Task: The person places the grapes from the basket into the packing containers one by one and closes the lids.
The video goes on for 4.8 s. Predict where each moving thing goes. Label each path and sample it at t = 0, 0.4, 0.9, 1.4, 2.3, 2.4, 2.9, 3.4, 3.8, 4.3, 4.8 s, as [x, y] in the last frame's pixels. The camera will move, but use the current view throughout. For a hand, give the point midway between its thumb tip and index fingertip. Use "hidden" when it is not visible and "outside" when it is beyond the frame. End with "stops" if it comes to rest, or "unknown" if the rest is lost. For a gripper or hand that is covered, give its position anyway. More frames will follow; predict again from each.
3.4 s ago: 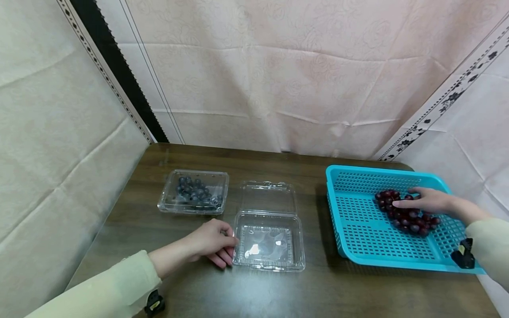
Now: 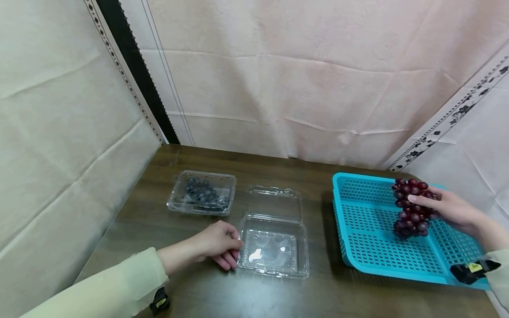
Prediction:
bunch of red grapes: [413, 208] [409, 193] [375, 181] [337, 184] [291, 210] [288, 213] [277, 227] [273, 239] [270, 239] stops
right hand: [409, 193] [405, 179] [373, 168] [333, 170] [286, 200] [282, 204] [271, 219] [264, 227] [259, 227] [256, 231] [265, 230]

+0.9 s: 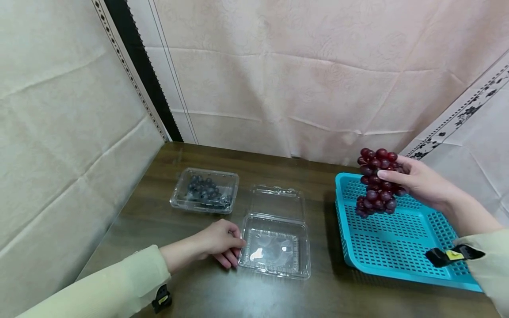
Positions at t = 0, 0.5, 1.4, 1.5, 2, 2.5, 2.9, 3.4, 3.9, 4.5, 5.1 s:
bunch of red grapes: [379, 181] [340, 184] [293, 210] [290, 212] [279, 226] [274, 237] [271, 238] stops
right hand: [376, 169] [336, 170] [288, 199] [284, 203] [273, 218] [267, 226] [261, 225] [258, 230] [267, 229] [274, 234] [290, 196]

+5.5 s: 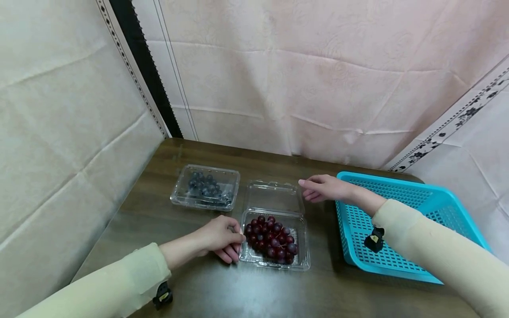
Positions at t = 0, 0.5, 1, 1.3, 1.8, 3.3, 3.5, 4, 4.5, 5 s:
left hand: [241, 240] [241, 239] [241, 239] [241, 239] [240, 240] [240, 238] [240, 237] [240, 237] [238, 234] [235, 233]
right hand: [299, 184] [297, 183] [299, 180] [302, 179] [303, 176] [303, 190] [302, 200] [296, 218] [291, 233] [290, 242]

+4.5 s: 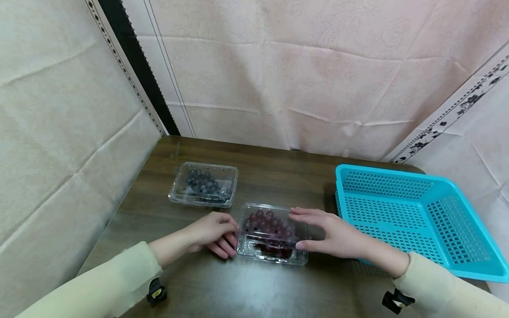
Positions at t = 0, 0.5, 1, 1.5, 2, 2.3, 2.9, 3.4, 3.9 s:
left hand: [237, 231] [234, 230] [237, 248] stops
right hand: [290, 229] [289, 238] [289, 240] [288, 239] [303, 237] [312, 251] [309, 265] [301, 262] [296, 263]

